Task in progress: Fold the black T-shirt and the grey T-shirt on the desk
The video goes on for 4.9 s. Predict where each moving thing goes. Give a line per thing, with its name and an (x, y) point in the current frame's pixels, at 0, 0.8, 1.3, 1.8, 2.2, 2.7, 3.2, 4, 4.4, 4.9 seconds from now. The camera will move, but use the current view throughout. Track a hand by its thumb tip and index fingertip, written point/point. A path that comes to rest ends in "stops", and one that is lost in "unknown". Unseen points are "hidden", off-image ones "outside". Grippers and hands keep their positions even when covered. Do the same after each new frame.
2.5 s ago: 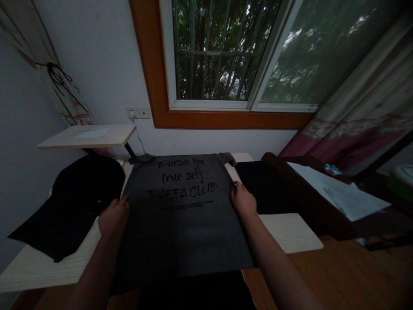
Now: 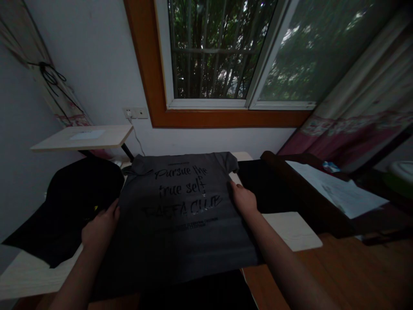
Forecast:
grey T-shirt with black lettering: (183, 219) (183, 223) (183, 225) (182, 226) (184, 226) (184, 232) stops
left hand: (121, 209)/(118, 201) (147, 192)/(147, 184) (133, 195)/(135, 187) (127, 205)/(135, 193) (122, 213)/(126, 203) (116, 228)/(120, 217) unknown
right hand: (236, 190)/(232, 184) (216, 183)/(215, 176) (228, 184)/(226, 179) (232, 188)/(229, 183) (235, 194)/(234, 187) (240, 204)/(238, 196) (237, 179)/(241, 175) (228, 173)/(231, 171) (213, 192)/(203, 188) (225, 193)/(223, 181)

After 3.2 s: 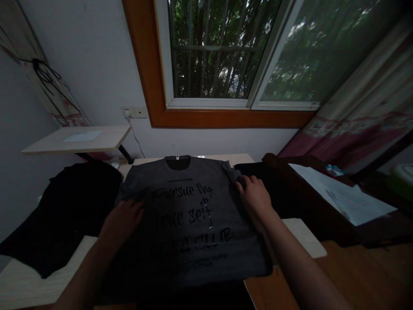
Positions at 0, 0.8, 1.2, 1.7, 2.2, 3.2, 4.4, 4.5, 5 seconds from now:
right hand: (238, 184)/(242, 179) (229, 177)/(232, 175) (213, 198)/(202, 193) (226, 198)/(224, 185) (235, 196)/(231, 192) (234, 196)/(228, 188) (213, 170)/(215, 163) (214, 170)/(215, 164) (226, 184)/(225, 175)

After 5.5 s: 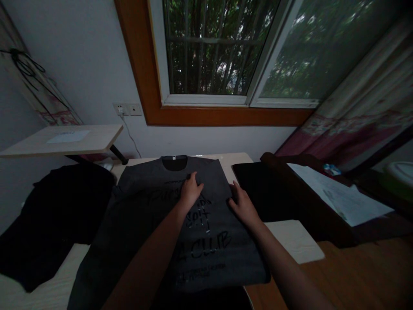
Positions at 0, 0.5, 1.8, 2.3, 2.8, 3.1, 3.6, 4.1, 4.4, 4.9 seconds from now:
left hand: (201, 184)/(196, 173) (194, 185)/(198, 180) (200, 191)/(203, 186) (197, 190)/(200, 184) (194, 192)/(197, 185) (175, 195)/(178, 186) (133, 217)/(138, 206) (117, 228)/(123, 215) (125, 228)/(132, 214) (125, 222)/(130, 209)
right hand: (231, 199)/(233, 181) (230, 199)/(227, 191) (208, 171)/(211, 164) (210, 173)/(211, 166) (207, 185)/(208, 179) (220, 185)/(218, 181) (226, 191)/(229, 184) (227, 192)/(229, 189) (232, 190)/(235, 187) (235, 191)/(235, 188)

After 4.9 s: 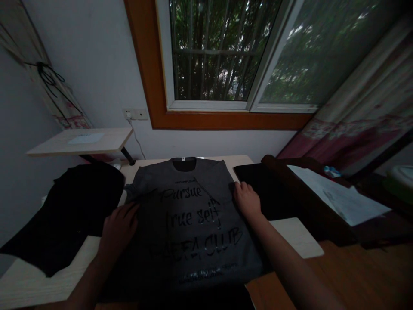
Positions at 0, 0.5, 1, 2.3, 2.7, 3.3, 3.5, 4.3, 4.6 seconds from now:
left hand: (135, 216)/(139, 205) (136, 190)/(129, 175) (140, 203)/(144, 189) (134, 207)/(138, 197) (135, 206)/(139, 198) (139, 209)/(146, 196) (139, 210)/(146, 195) (146, 204)/(151, 197) (159, 189)/(159, 181)
right hand: (237, 190)/(237, 187) (212, 198)/(208, 190) (180, 204)/(175, 196) (170, 181)/(172, 173) (158, 196)/(156, 193) (162, 197)/(162, 194) (163, 202)/(163, 197) (186, 196)/(183, 197) (207, 184)/(204, 181)

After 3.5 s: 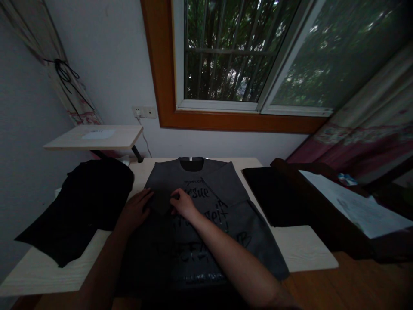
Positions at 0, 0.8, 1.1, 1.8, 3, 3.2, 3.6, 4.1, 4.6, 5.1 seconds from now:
grey T-shirt with black lettering: (195, 244) (196, 243) (195, 243) (195, 243) (195, 243) (195, 243) (197, 244) (195, 243) (195, 237) (195, 230)
left hand: (146, 207)/(154, 193) (154, 202)/(158, 196) (167, 188)/(167, 180) (167, 175)/(163, 168) (170, 208)/(170, 194) (168, 217)/(170, 201) (150, 207)/(152, 200) (150, 192)/(150, 183) (149, 187)/(149, 179) (149, 180)/(149, 173)
right hand: (171, 201)/(171, 196) (194, 197)/(190, 197) (215, 185)/(212, 183) (220, 188)/(218, 180) (229, 214)/(224, 200) (230, 215)/(224, 201) (239, 198)/(235, 188) (234, 187)/(234, 180) (233, 182)/(234, 176) (230, 177)/(231, 170)

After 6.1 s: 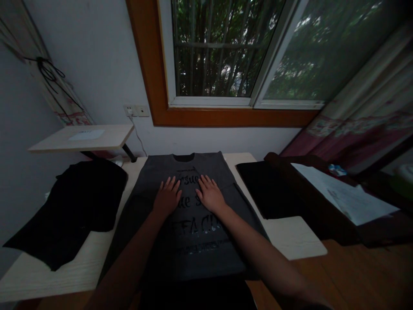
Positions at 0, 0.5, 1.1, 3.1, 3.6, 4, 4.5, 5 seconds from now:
grey T-shirt with black lettering: (190, 226) (190, 226) (188, 227) (188, 211) stops
left hand: (180, 191)/(181, 181) (155, 210)/(159, 197) (137, 210)/(138, 199) (139, 183)/(142, 184) (136, 190)/(135, 182) (129, 205)/(126, 196) (137, 205)/(138, 195) (182, 197)/(182, 185)
right hand: (198, 190)/(198, 179) (223, 197)/(220, 186) (232, 196)/(231, 187) (224, 172)/(226, 169) (229, 179)/(230, 172) (238, 191)/(236, 184) (233, 194)/(230, 186) (191, 195)/(192, 184)

